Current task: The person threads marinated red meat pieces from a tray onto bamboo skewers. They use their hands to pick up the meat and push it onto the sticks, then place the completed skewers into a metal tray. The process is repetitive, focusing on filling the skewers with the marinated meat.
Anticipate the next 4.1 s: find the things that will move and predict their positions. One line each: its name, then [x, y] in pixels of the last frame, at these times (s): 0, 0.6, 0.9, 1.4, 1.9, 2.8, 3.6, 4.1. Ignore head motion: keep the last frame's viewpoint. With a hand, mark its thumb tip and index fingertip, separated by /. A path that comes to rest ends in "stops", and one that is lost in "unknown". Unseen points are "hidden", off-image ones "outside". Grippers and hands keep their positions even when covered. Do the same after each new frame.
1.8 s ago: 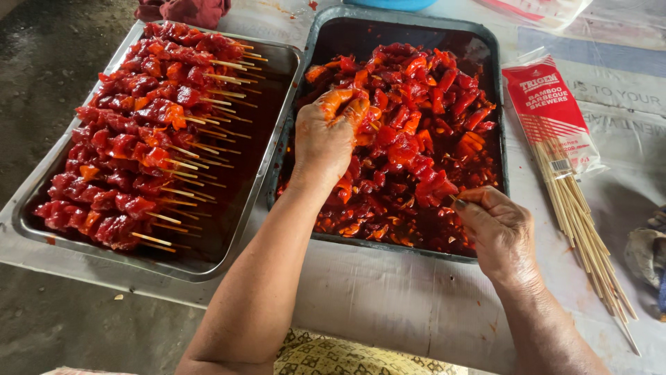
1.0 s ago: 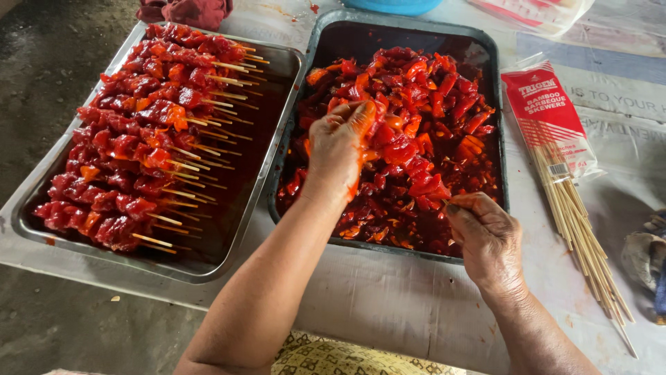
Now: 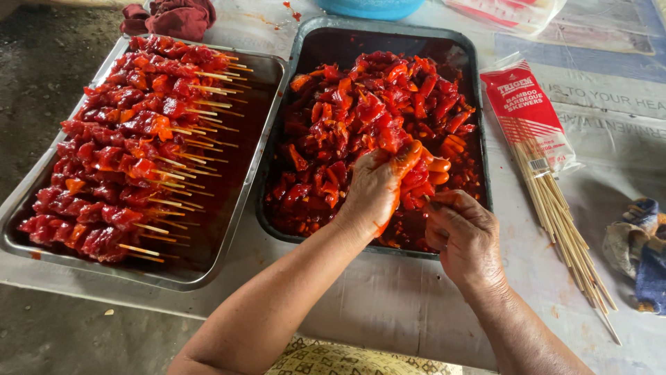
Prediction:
left hand: [412, 146]/[429, 155] [377, 126]/[393, 128] [397, 135]/[411, 132] [395, 137]/[403, 133] [413, 147]/[426, 155] [392, 132]/[412, 136] [375, 127]/[390, 122] [355, 115]/[367, 112]

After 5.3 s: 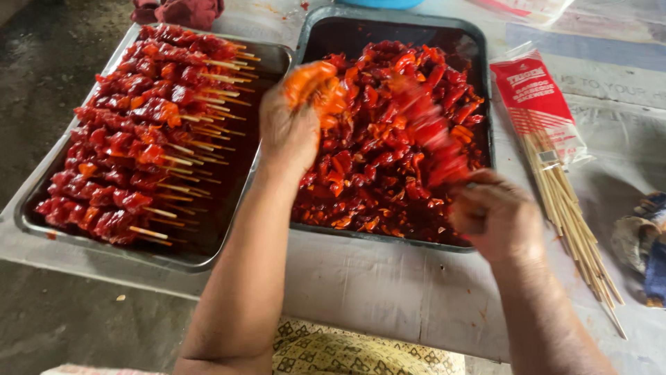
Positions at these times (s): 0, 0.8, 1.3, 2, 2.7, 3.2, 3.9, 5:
bamboo skewer with red meat: [431, 133] [469, 118] [476, 114] [478, 111] [445, 121] [447, 122] [456, 123] [463, 120]
left hand: [329, 84]/[332, 74] [337, 161]/[342, 163] [347, 142]/[353, 130] [357, 127]/[367, 115] [360, 96]/[363, 90] [290, 157]/[294, 158] [294, 157]/[299, 152] [310, 154]/[319, 137]
right hand: [471, 188]/[467, 187] [504, 178]/[497, 179] [509, 177]/[501, 176] [510, 176]/[501, 172] [489, 182]/[489, 175] [492, 183]/[488, 178] [498, 184]/[495, 178] [502, 183]/[496, 179]

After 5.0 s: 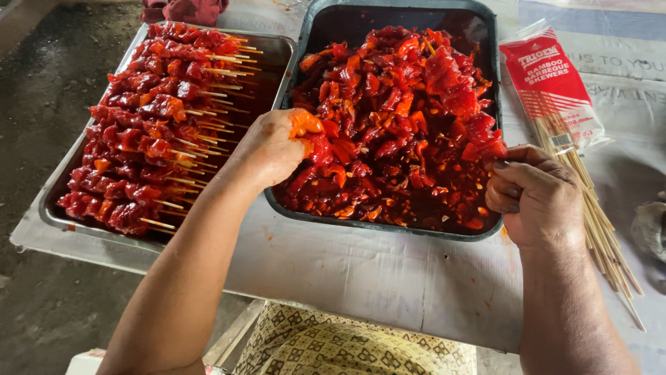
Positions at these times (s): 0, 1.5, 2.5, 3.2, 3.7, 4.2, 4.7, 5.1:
bamboo skewer with red meat: [463, 103] [482, 91] [497, 85] [471, 103] [428, 129] [399, 150] [392, 147] [391, 147]
marinated red meat piece: hidden hidden hidden [363, 120] [339, 103] [335, 99] stops
left hand: [309, 144]/[318, 127] [360, 129]/[356, 132] [382, 152]/[380, 151] [352, 126]/[350, 120] [342, 92]/[348, 88] [325, 78]/[331, 73] [333, 87]/[333, 77] [332, 86]/[336, 73]
right hand: [506, 167]/[499, 163] [520, 155]/[516, 153] [533, 151]/[528, 151] [515, 167]/[513, 161] [480, 184]/[477, 176] [464, 195]/[453, 188] [461, 194]/[454, 187] [456, 191]/[445, 189]

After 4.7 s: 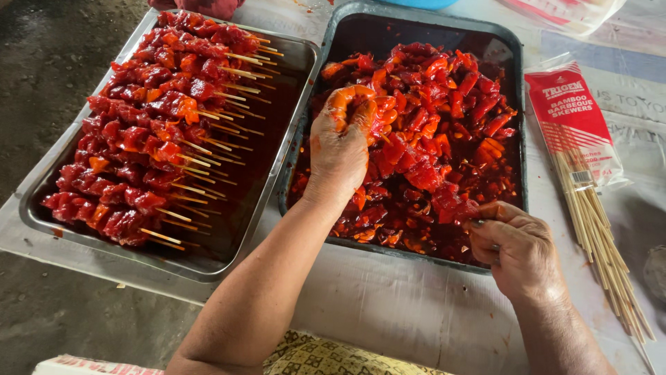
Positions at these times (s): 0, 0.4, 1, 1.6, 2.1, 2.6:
marinated red meat piece: [371, 117] [375, 116] [384, 120] stops
left hand: [371, 106]/[372, 96] [371, 105]/[375, 91] [377, 109]/[386, 100] [375, 114]/[396, 113] [367, 107]/[390, 101] [370, 109]/[399, 112]
right hand: [485, 225]/[478, 218] [480, 223]/[469, 219] [470, 223]/[460, 220] [464, 228]/[455, 222] [460, 227]/[455, 226] [475, 223]/[467, 214]

